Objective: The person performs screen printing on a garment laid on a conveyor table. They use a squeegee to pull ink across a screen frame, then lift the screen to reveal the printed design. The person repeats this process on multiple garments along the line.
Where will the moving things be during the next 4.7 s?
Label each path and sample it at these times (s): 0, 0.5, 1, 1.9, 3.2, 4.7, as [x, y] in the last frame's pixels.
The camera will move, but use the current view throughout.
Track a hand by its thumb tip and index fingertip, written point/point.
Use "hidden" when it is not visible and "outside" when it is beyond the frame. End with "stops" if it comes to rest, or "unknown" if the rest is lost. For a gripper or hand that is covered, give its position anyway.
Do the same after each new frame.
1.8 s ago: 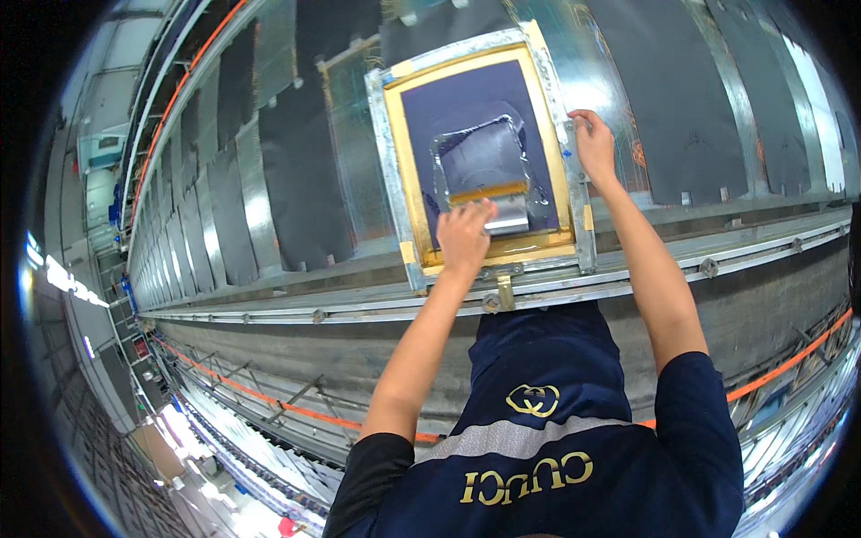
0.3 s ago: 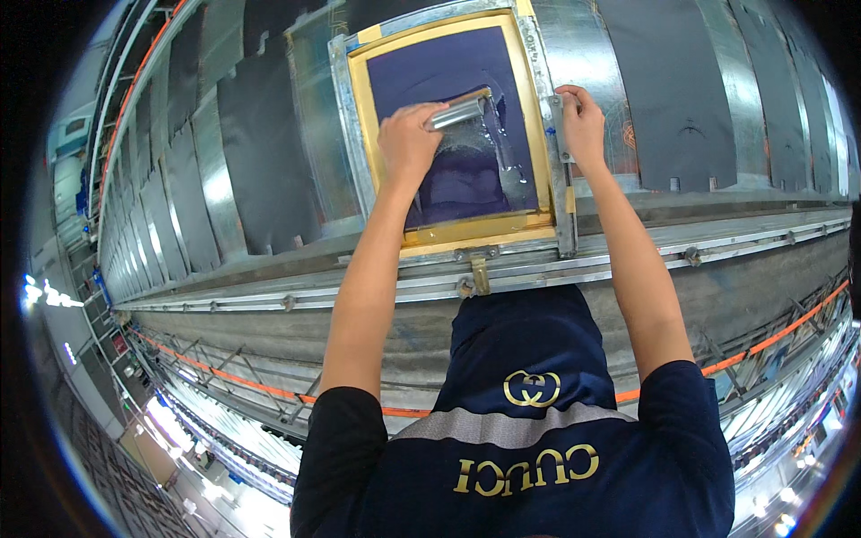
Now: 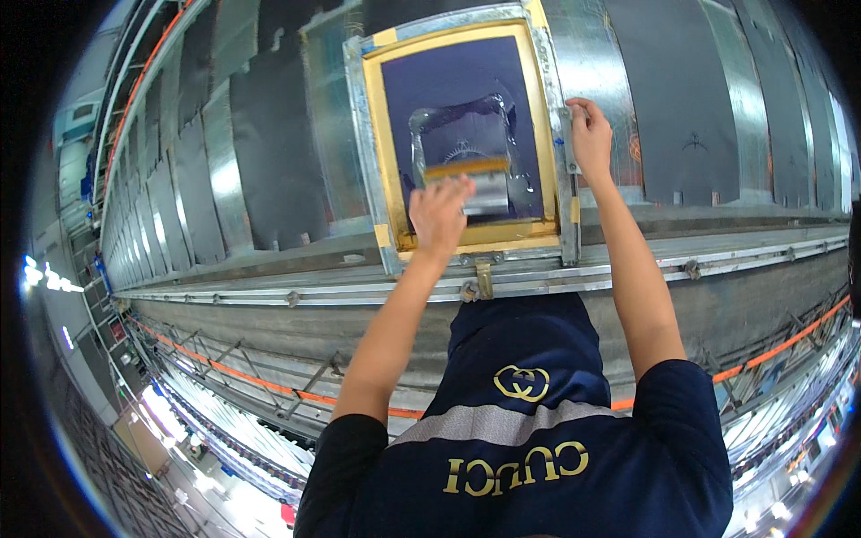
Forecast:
metal screen printing frame with purple mesh: [460, 137] [461, 134] [409, 145] [296, 181] [289, 185] [219, 215]
squeegee with metal handle and amber blade: [468, 187] [461, 143] [433, 220] [302, 237] [302, 234] [207, 217]
left hand: [455, 201]/[474, 187] [455, 165]/[468, 150] [428, 243]/[434, 216] [300, 252]/[303, 237] [301, 246]/[304, 233] [205, 221]/[206, 215]
right hand: [577, 107]/[570, 104] [572, 110]/[565, 107] [534, 89]/[526, 84] [357, 142]/[357, 139] [357, 135]/[355, 133] [240, 192]/[242, 190]

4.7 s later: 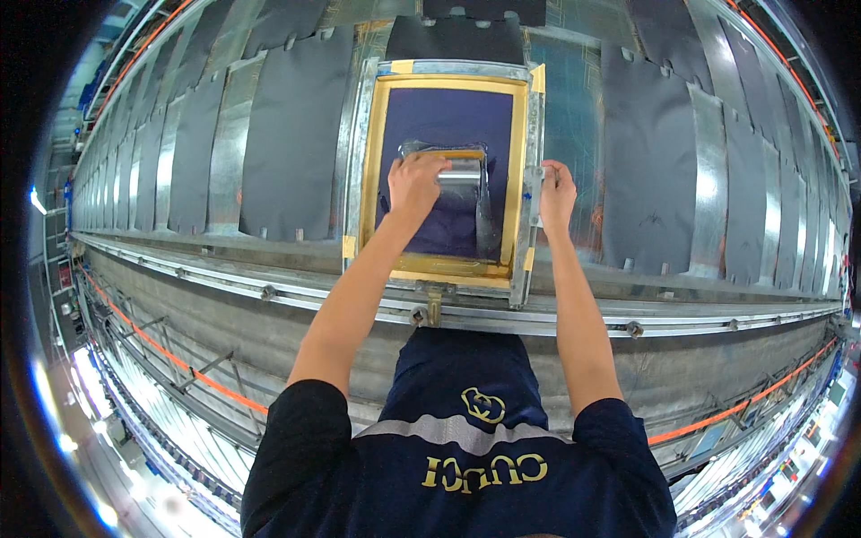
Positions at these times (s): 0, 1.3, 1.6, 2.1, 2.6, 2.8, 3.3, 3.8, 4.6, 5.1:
metal screen printing frame with purple mesh: [445, 175] [347, 169] [280, 178] [298, 176] [295, 173] [296, 172] [300, 173] [207, 183] stops
squeegee with metal handle and amber blade: [445, 168] [368, 223] [280, 234] [282, 225] [284, 219] [286, 179] [285, 230] [209, 228] [190, 199] [194, 219]
left hand: [433, 172]/[448, 164] [364, 238]/[373, 216] [270, 243]/[279, 228] [278, 238]/[285, 221] [277, 224]/[285, 216] [277, 190]/[285, 178] [282, 238]/[287, 228] [209, 241]/[207, 225] [188, 206]/[190, 196] [193, 228]/[194, 218]
right hand: [551, 169]/[544, 166] [457, 131]/[455, 129] [371, 146]/[370, 143] [372, 154]/[373, 151] [367, 157]/[369, 152] [368, 156]/[368, 151] [373, 151]/[373, 149] [256, 155]/[259, 151] [227, 167]/[230, 163] [231, 167]/[235, 164]

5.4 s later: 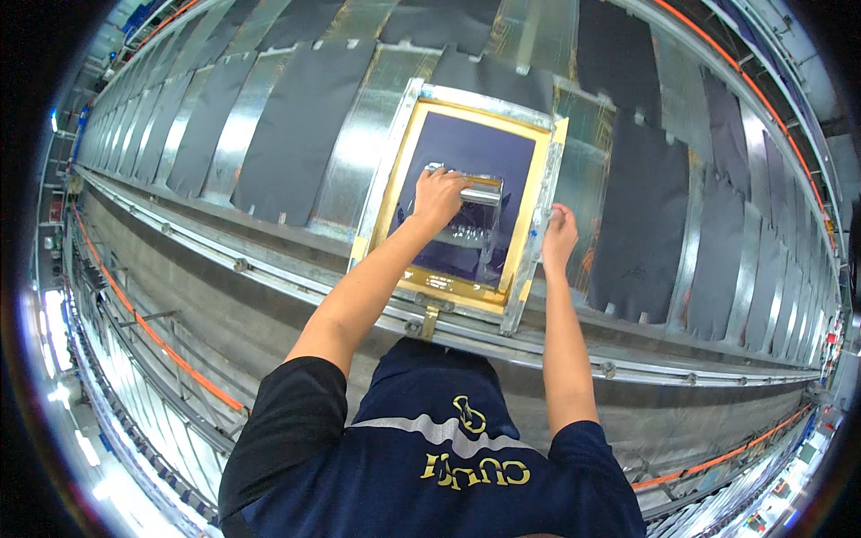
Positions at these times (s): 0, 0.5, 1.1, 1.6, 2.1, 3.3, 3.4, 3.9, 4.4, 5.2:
metal screen printing frame with purple mesh: [461, 199] [452, 195] [287, 162] [296, 165] [294, 164] [210, 151] [203, 150] [207, 155] [208, 154] [201, 154]
squeegee with metal handle and amber blade: [465, 187] [443, 260] [276, 218] [282, 172] [275, 204] [202, 196] [195, 193] [193, 184] [194, 183] [190, 191]
left hand: [452, 193]/[467, 186] [428, 275]/[446, 257] [270, 233]/[277, 215] [273, 178]/[282, 169] [267, 209]/[275, 202] [199, 209]/[202, 193] [191, 207]/[195, 193] [190, 194]/[193, 183] [189, 191]/[194, 183] [187, 200]/[190, 189]
right hand: [559, 211]/[556, 207] [567, 191]/[565, 187] [362, 159]/[364, 155] [365, 159]/[367, 156] [362, 158]/[366, 155] [256, 142]/[260, 139] [245, 143]/[249, 141] [238, 145]/[242, 143] [238, 146]/[242, 143] [241, 137]/[245, 135]

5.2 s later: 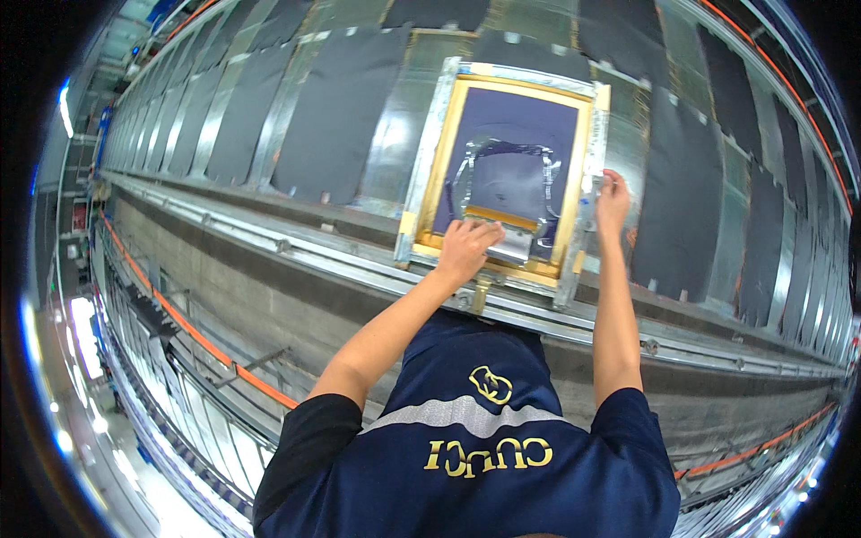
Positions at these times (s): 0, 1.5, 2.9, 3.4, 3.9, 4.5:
metal screen printing frame with purple mesh: [507, 175] [341, 146] [244, 137] [251, 141] [250, 141] [258, 143]
squeegee with metal handle and amber blade: [498, 234] [328, 155] [236, 177] [232, 176] [238, 167] [240, 161]
left hand: [483, 247]/[504, 232] [319, 161]/[330, 153] [232, 191]/[236, 175] [228, 188]/[232, 176] [234, 174]/[238, 166] [236, 167]/[241, 161]
right hand: [609, 177]/[604, 173] [413, 142]/[414, 140] [295, 125]/[299, 123] [284, 128]/[289, 126] [285, 129]/[289, 126] [295, 131]/[299, 130]

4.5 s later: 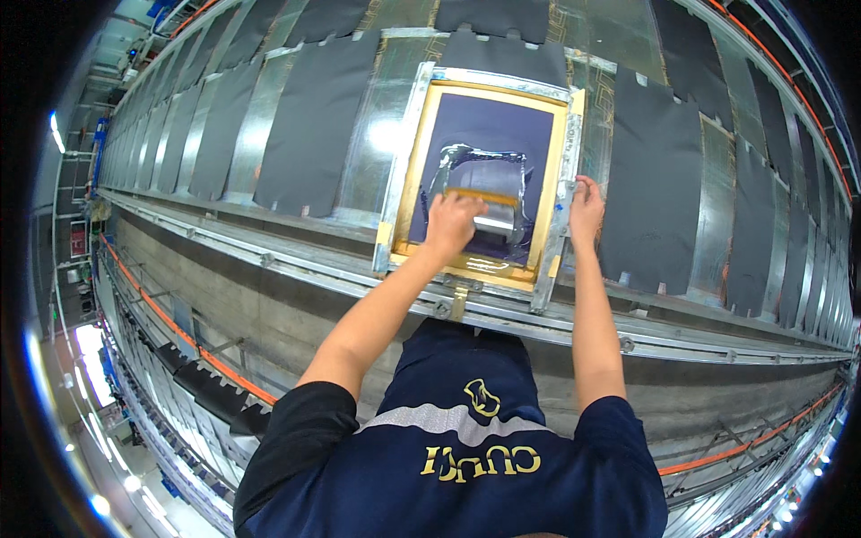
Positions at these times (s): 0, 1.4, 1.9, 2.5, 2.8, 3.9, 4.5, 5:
metal screen printing frame with purple mesh: [482, 179] [307, 152] [308, 154] [310, 157] [259, 151] [228, 154] [227, 159] [217, 159]
squeegee with metal handle and amber blade: [479, 211] [300, 163] [294, 195] [296, 204] [259, 204] [220, 189] [222, 197] [216, 171]
left hand: [467, 218]/[484, 211] [290, 172]/[300, 160] [286, 201]/[295, 193] [289, 210]/[298, 201] [254, 221]/[258, 202] [207, 199]/[214, 187] [211, 203]/[216, 192] [209, 178]/[215, 173]
right hand: [582, 185]/[577, 182] [374, 142]/[376, 140] [375, 142]/[377, 140] [377, 140]/[380, 138] [314, 125]/[320, 123] [256, 147]/[258, 145] stops

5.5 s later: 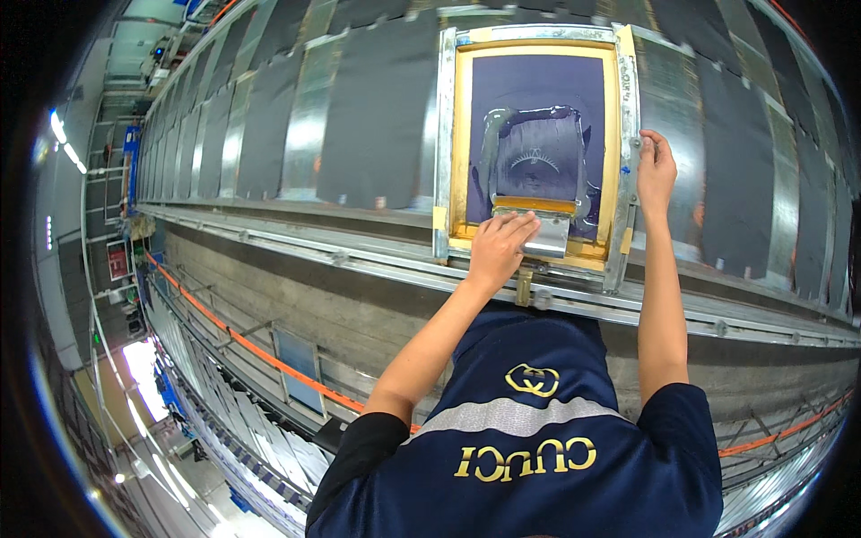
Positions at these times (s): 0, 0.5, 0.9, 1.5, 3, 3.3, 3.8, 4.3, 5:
metal screen printing frame with purple mesh: [535, 148] [563, 153] [584, 161] [566, 156] [378, 138] [386, 143] [388, 138] [387, 141] [350, 135]
squeegee with metal handle and amber blade: [533, 226] [536, 236] [548, 259] [564, 189] [373, 195] [366, 219] [382, 138] [384, 122] [348, 192]
left hand: [517, 242]/[538, 221] [515, 260]/[539, 236] [525, 276]/[553, 260] [543, 197]/[567, 190] [367, 213]/[374, 191] [359, 233]/[368, 217] [371, 145]/[382, 137] [372, 128]/[385, 119] [341, 207]/[347, 189]
right hand: [648, 139]/[642, 134] [647, 165]/[642, 161] [664, 166]/[660, 162] [662, 171]/[658, 166] [465, 127]/[466, 125] [465, 127]/[465, 125] [466, 130]/[467, 128] [463, 129]/[465, 127] [428, 105]/[431, 103]

